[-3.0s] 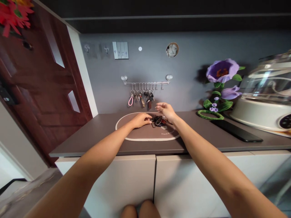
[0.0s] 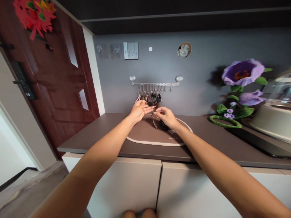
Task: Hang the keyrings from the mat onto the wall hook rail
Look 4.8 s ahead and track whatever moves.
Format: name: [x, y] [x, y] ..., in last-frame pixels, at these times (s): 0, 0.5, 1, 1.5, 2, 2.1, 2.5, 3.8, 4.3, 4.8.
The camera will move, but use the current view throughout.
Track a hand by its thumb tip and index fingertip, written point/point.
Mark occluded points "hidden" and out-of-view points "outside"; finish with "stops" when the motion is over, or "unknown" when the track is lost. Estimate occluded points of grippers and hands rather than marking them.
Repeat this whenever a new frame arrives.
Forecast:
keyring with black fob and key: [154, 115] [154, 113] [162, 109] [166, 108] [164, 97] [164, 97] [164, 99] stops
left hand: [145, 100]/[146, 102] [144, 102]/[145, 104] [156, 112]/[155, 113] [160, 117]/[160, 119] [157, 116]/[159, 120] [157, 116]/[158, 119] [157, 116]/[158, 119] [161, 118]/[160, 118] [167, 126]/[159, 127] [167, 127]/[162, 125]
right hand: [154, 113]/[156, 112] [158, 109]/[158, 110] [166, 102]/[165, 105] [167, 98]/[167, 102] [164, 86]/[164, 91] [164, 87]/[165, 90] [164, 90]/[165, 93] [171, 108]/[172, 106] [171, 111]/[171, 109] [171, 112]/[170, 109]

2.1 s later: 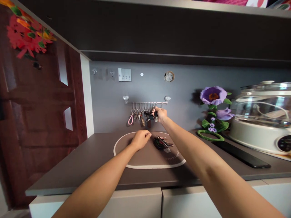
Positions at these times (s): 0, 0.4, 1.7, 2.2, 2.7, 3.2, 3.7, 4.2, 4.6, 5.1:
key bunch with green-black car fob: [160, 143] [160, 143] [160, 143] [159, 144] [159, 145] [152, 139] [152, 133] [154, 131] [155, 132] [159, 135]
left hand: [151, 134]/[152, 138] [150, 134]/[152, 137] [155, 136]/[154, 136] [162, 145]/[153, 146] [161, 146]/[156, 143] [155, 138]/[154, 133] [152, 128]/[152, 125] [152, 127]/[153, 123] [153, 128]/[154, 123] [157, 134]/[157, 127]
right hand: [155, 106]/[156, 108] [155, 108]/[156, 110] [163, 126]/[164, 123] [163, 129]/[163, 126] [163, 129]/[162, 126] [163, 129]/[161, 126] [161, 129]/[160, 127] [161, 128]/[159, 128] [162, 127]/[161, 128] [164, 125]/[164, 127]

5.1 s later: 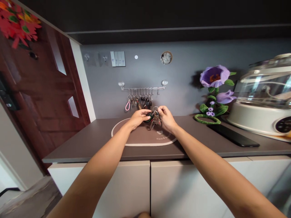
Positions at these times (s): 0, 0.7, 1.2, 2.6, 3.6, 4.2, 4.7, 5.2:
key bunch with green-black car fob: [153, 118] [155, 115] [153, 104] stops
small keyring with reddish key: hidden hidden [155, 121] [155, 121] [153, 120] [151, 122] [150, 119] [151, 115]
left hand: [151, 118]/[152, 111] [146, 111]/[148, 112] [144, 111]/[146, 113] [144, 112]/[146, 115] [147, 117]/[148, 119] stops
right hand: [158, 109]/[158, 111] [160, 104]/[160, 107] [156, 94]/[157, 96] [156, 95]/[156, 97] [152, 119]/[154, 119] [151, 121]/[152, 122] [151, 118]/[153, 120] [153, 111]/[154, 112]

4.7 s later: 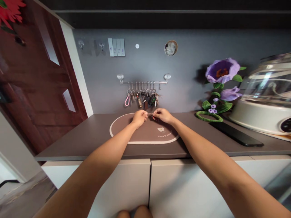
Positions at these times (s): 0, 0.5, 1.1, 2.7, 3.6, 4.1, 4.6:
keyring with pink loop strap: [127, 100] [127, 100] [127, 100] [127, 100] [127, 100] [129, 101] [138, 98]
small keyring with reddish key: [151, 115] [153, 111] [160, 96] [159, 97] [159, 97] [158, 97] [156, 97]
left hand: [147, 113]/[148, 115] [148, 113]/[149, 115] [149, 113]/[149, 116] [149, 109]/[140, 96] [135, 117]/[124, 103] [137, 94]/[133, 92] [136, 88]/[139, 93]
right hand: [152, 114]/[154, 116] [155, 107]/[155, 108] [162, 89]/[162, 92] [156, 104]/[163, 92] [157, 114]/[160, 103] [159, 91]/[159, 93] [158, 89]/[152, 93]

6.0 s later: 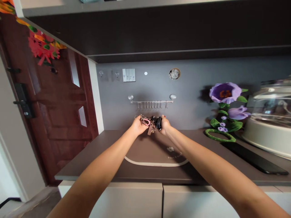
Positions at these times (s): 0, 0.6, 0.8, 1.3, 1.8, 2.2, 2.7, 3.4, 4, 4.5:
keyring with pink loop strap: [146, 122] [133, 145] stops
keyring with tan fob and silver keys: [150, 127] [139, 141] [139, 141] [139, 141] [139, 141] [139, 141] [139, 141] [139, 141] [136, 139] [136, 138]
keyring with brown leather fob: [151, 130] [150, 143] [150, 143] hidden hidden hidden hidden hidden hidden hidden
keyring with black fob and key: [156, 122] [155, 138] [155, 138] hidden hidden hidden hidden hidden hidden hidden
key bunch with green-black car fob: [159, 123] [161, 140] stops
small keyring with reddish key: [161, 123] [168, 142] stops
keyring with silver keys: [143, 120] [138, 138] [138, 138] hidden hidden hidden hidden hidden hidden hidden
left hand: [142, 116]/[144, 116] [137, 133]/[139, 130] [133, 134]/[137, 133] [133, 126]/[130, 140] [124, 128]/[124, 144] [131, 126]/[132, 136] [135, 122]/[134, 125] [134, 136]/[135, 135] [133, 133]/[134, 135] [132, 129]/[134, 131]
right hand: [162, 115]/[158, 118] [167, 133]/[166, 130] [171, 133]/[166, 129] [154, 128]/[155, 147] [163, 128]/[162, 147] [155, 124]/[152, 139] [145, 121]/[145, 121] [142, 132]/[140, 130] stops

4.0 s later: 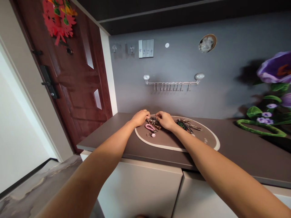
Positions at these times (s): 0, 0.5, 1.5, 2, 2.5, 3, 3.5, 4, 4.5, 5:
keyring with tan fob and silver keys: [153, 122] [153, 121] [153, 114] [154, 114] [156, 109] [153, 99] [152, 99] [154, 101] stops
left hand: [148, 117]/[149, 119] [147, 113]/[149, 115] [148, 106]/[149, 108] [151, 106]/[151, 108] [144, 106]/[146, 106] [145, 108]/[146, 110] [146, 109]/[147, 111] [146, 109]/[147, 112] [148, 112]/[150, 113] [150, 118]/[152, 117]
right hand: [157, 117]/[155, 116] [157, 117]/[155, 116] [155, 109]/[153, 108] [156, 108]/[156, 110] [157, 102]/[158, 103] [157, 90]/[157, 89] [155, 91]/[155, 90] [156, 95]/[155, 95] [156, 101]/[156, 101] [159, 111]/[159, 109]

